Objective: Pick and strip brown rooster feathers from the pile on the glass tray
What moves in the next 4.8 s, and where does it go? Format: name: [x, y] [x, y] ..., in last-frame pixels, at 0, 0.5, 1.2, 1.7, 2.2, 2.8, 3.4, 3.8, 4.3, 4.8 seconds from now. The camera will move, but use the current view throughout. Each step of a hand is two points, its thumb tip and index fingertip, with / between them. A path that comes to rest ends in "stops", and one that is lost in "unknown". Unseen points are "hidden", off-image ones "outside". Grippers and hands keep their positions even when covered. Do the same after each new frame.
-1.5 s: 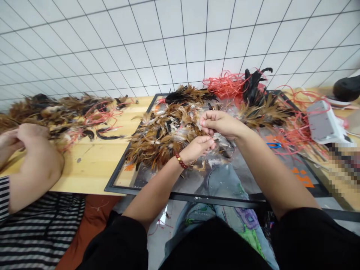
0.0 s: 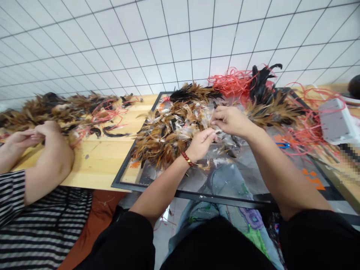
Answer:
long brown rooster feather: [215, 129] [209, 129] [211, 129] [202, 122] [206, 124] [198, 126] [205, 122] [201, 120] [204, 122] [208, 129]
left hand: [218, 133]/[214, 140] [207, 128]/[207, 136] [213, 135]/[212, 138] [200, 115]/[203, 127] [202, 118]/[199, 125] [203, 122]/[197, 127] [206, 122]/[203, 126] [198, 118]/[195, 120] [202, 122]/[200, 126] [207, 129]/[206, 133]
right hand: [214, 123]/[211, 127] [216, 129]/[213, 134] [214, 130]/[214, 132] [205, 125]/[203, 125] [206, 125]/[213, 129] [201, 126]/[198, 128] [207, 110]/[212, 114] [205, 106]/[209, 113] [200, 115]/[208, 119] [207, 121]/[209, 123]

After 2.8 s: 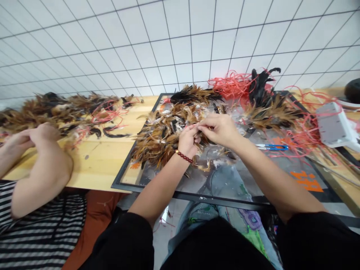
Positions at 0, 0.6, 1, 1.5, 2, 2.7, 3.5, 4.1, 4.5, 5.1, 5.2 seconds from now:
long brown rooster feather: [199, 127] [206, 124] [202, 121] [204, 123] [208, 130] [212, 131] [201, 128] [201, 127] stops
left hand: [203, 124]/[198, 128] [207, 123]/[203, 127] [199, 120]/[196, 121] [202, 124]/[200, 128] [207, 131]/[206, 134] [212, 134]/[211, 138] [201, 126]/[204, 127] [200, 124]/[204, 125] [200, 123]/[201, 123] [203, 127]/[201, 119] [203, 126]/[203, 122]
right hand: [201, 127]/[198, 129] [207, 112]/[213, 116] [206, 109]/[210, 115] [201, 117]/[208, 121] [208, 123]/[210, 125] [210, 123]/[211, 125] [201, 132]/[206, 128] [204, 135]/[201, 134] [201, 134]/[201, 132] [199, 133]/[203, 131] [198, 130]/[204, 129]

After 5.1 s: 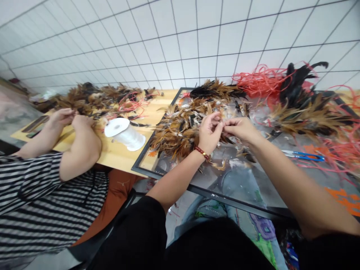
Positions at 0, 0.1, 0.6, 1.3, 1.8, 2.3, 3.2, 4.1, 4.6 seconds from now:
left hand: [222, 124]/[221, 115] [222, 124]/[222, 119] [221, 121]/[220, 123] [223, 127]/[222, 132] [227, 129]/[226, 134] [221, 126]/[222, 130] [225, 129]/[221, 126] [221, 125]/[219, 116] [223, 122]/[217, 111]
right hand: [217, 130]/[221, 129] [217, 127]/[223, 127] [216, 129]/[223, 128] [223, 124]/[226, 126] [220, 124]/[222, 125] [225, 126]/[222, 127] [228, 128]/[226, 129] [225, 127]/[220, 115] [221, 124]/[220, 125]

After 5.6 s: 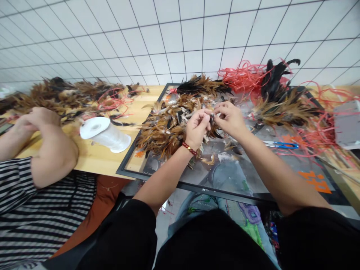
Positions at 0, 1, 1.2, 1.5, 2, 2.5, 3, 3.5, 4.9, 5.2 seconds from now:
long brown rooster feather: [212, 115] [207, 112] [208, 112] [209, 114] [210, 119] [211, 118] [211, 118] [211, 116] [211, 116] [212, 103]
left hand: [210, 113]/[208, 120] [206, 114]/[202, 117] [207, 114]/[203, 117] [210, 115]/[204, 117] [213, 122]/[210, 123] [213, 121]/[210, 122] [212, 120]/[207, 120] [215, 122]/[207, 120] [213, 120]/[208, 120] [211, 119]/[206, 119]
right hand: [215, 116]/[212, 117] [215, 115]/[209, 111] [213, 117]/[206, 113] [214, 116]/[210, 117] [212, 117]/[206, 117] [213, 118]/[209, 118] [213, 121]/[211, 120] [213, 118]/[204, 116] [213, 114]/[212, 116] [212, 116]/[208, 113]

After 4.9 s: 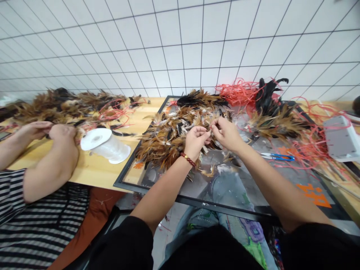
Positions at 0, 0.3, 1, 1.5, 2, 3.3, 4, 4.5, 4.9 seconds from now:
long brown rooster feather: [210, 129] [211, 116] [232, 129] [253, 117] hidden hidden hidden hidden hidden
small downy brown feather: hidden hidden hidden hidden hidden [224, 138] [217, 139] [217, 139] [222, 148]
left hand: [212, 132]/[207, 132] [210, 131]/[206, 131] [217, 135]/[213, 134] [217, 135]/[211, 132] [215, 131]/[211, 130] [219, 138]/[219, 137] [209, 134]/[206, 132] [215, 129]/[212, 134] [220, 141]/[218, 146]
right hand: [213, 127]/[212, 129] [212, 129]/[207, 126] [215, 131]/[219, 139] [235, 119]/[237, 126] unknown

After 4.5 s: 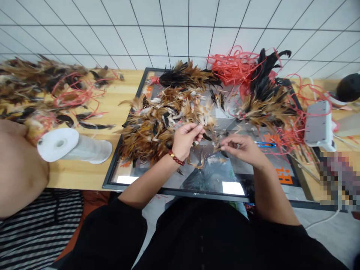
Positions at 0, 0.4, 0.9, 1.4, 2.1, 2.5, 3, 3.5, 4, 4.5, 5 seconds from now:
small downy brown feather: [208, 136] [212, 144] [212, 142] [201, 131] [207, 138] [209, 141] [208, 138] [209, 139] [218, 133] [210, 140] [220, 147]
left hand: [206, 125]/[202, 129] [211, 138]/[209, 141] [212, 147]/[213, 149] [205, 133]/[203, 134] [208, 142]/[208, 145] [212, 147]/[210, 150] [211, 143]/[210, 144] [211, 143]/[209, 144] [212, 141]/[205, 142] [214, 144]/[209, 144] [204, 132]/[201, 134]
right hand: [221, 148]/[220, 146] [218, 148]/[215, 150] [215, 146]/[212, 145] [198, 168]/[197, 166] [214, 148]/[214, 148] [217, 145]/[213, 141] [214, 144]/[213, 146] [214, 144]/[211, 144] [221, 138]/[219, 141] [211, 147]/[210, 150] [228, 145]/[226, 145]

